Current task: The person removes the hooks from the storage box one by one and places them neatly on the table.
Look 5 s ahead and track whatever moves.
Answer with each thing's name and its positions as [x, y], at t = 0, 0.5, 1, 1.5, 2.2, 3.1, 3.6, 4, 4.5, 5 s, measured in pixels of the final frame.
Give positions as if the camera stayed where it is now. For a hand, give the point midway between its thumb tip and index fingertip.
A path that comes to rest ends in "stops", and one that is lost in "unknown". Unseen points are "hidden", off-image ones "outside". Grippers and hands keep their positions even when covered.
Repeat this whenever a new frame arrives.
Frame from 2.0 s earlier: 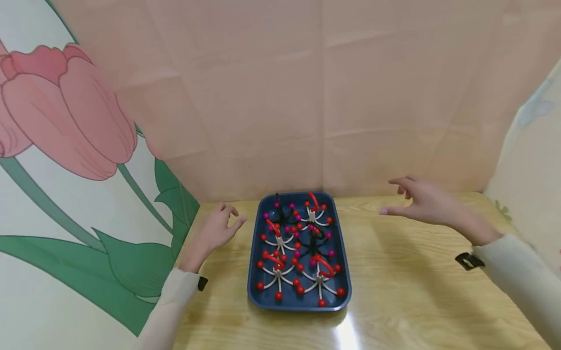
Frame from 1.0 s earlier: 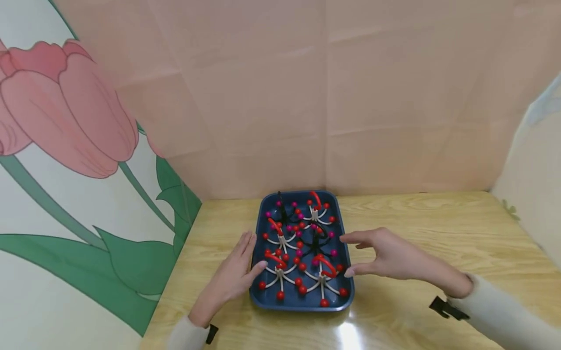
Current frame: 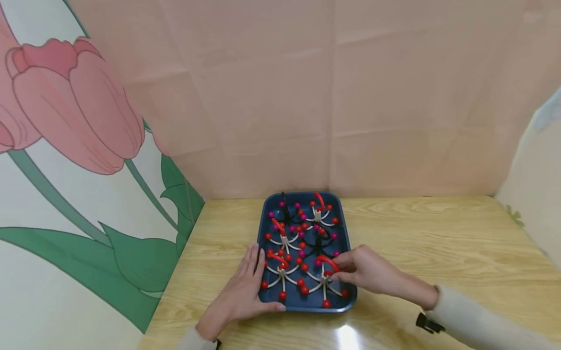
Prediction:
white claw hook with red handle and red tips: [324, 278] [324, 281] [324, 280] [328, 272] [356, 240] [375, 211] stops
right hand: [342, 279] [341, 275] [343, 276] [351, 264] [393, 229] [401, 195] [398, 193] [393, 194] [394, 194] [388, 189]

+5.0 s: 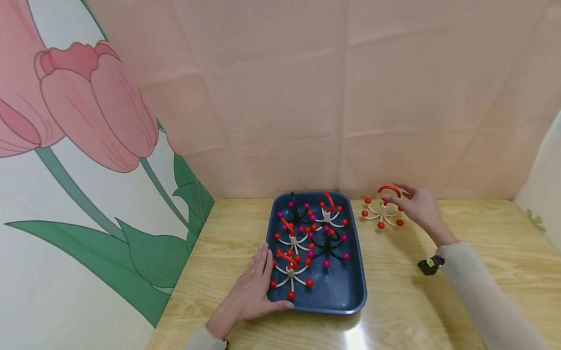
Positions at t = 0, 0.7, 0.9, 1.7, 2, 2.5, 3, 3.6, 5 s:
right hand: [400, 191] [353, 211] [340, 226] [307, 262] [302, 265] [300, 269] [298, 263] [297, 260] [305, 250]

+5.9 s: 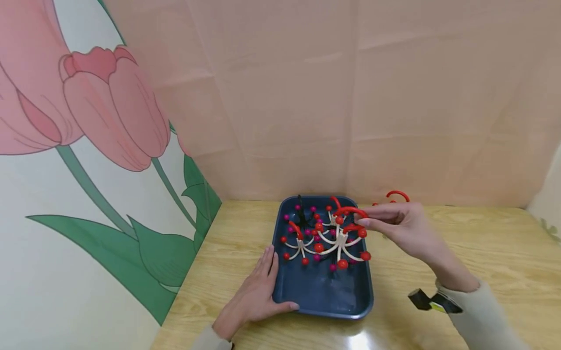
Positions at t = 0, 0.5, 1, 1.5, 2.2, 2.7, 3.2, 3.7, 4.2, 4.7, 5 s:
white claw hook with red handle and red tips: [340, 238] [383, 231] [419, 226] [433, 220] [437, 214] stops
right hand: [370, 219] [418, 213] [451, 207] [464, 202] [462, 198] [460, 201] [459, 202] [460, 200] [433, 196] [386, 214] [367, 218]

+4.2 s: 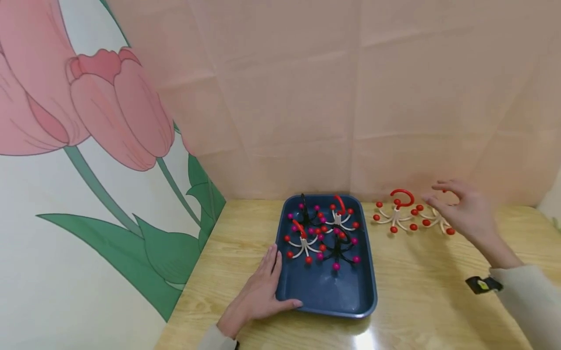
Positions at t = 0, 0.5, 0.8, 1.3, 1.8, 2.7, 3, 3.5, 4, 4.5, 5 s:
black claw hook with magenta tips: [337, 248] [337, 248] [337, 248] [337, 248] [337, 249] [336, 251] [337, 249] [340, 237] [364, 222] [400, 230] [403, 234]
right hand: [438, 194] [390, 213] [370, 216] [354, 231] [358, 249] [352, 246] [357, 245] [360, 233] [390, 212] [421, 215] [427, 221]

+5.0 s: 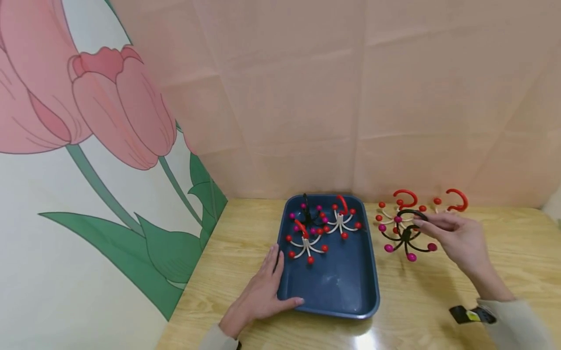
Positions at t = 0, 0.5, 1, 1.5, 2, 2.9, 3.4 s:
right hand: [431, 222] [434, 226] [435, 230] [431, 231] [428, 229] [422, 214] [370, 213]

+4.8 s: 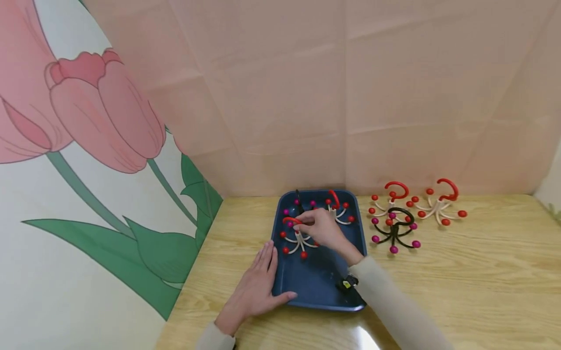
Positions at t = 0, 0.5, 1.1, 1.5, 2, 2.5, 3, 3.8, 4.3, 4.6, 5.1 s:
white claw hook with red handle and red tips: [300, 238] [298, 238] [299, 235] [304, 232] [325, 226] [390, 234] [448, 237] [450, 241] stops
right hand: [303, 226] [305, 224] [306, 221] [315, 217] [346, 208] [423, 217] [482, 214] [477, 224] [473, 226] [473, 228] [471, 224]

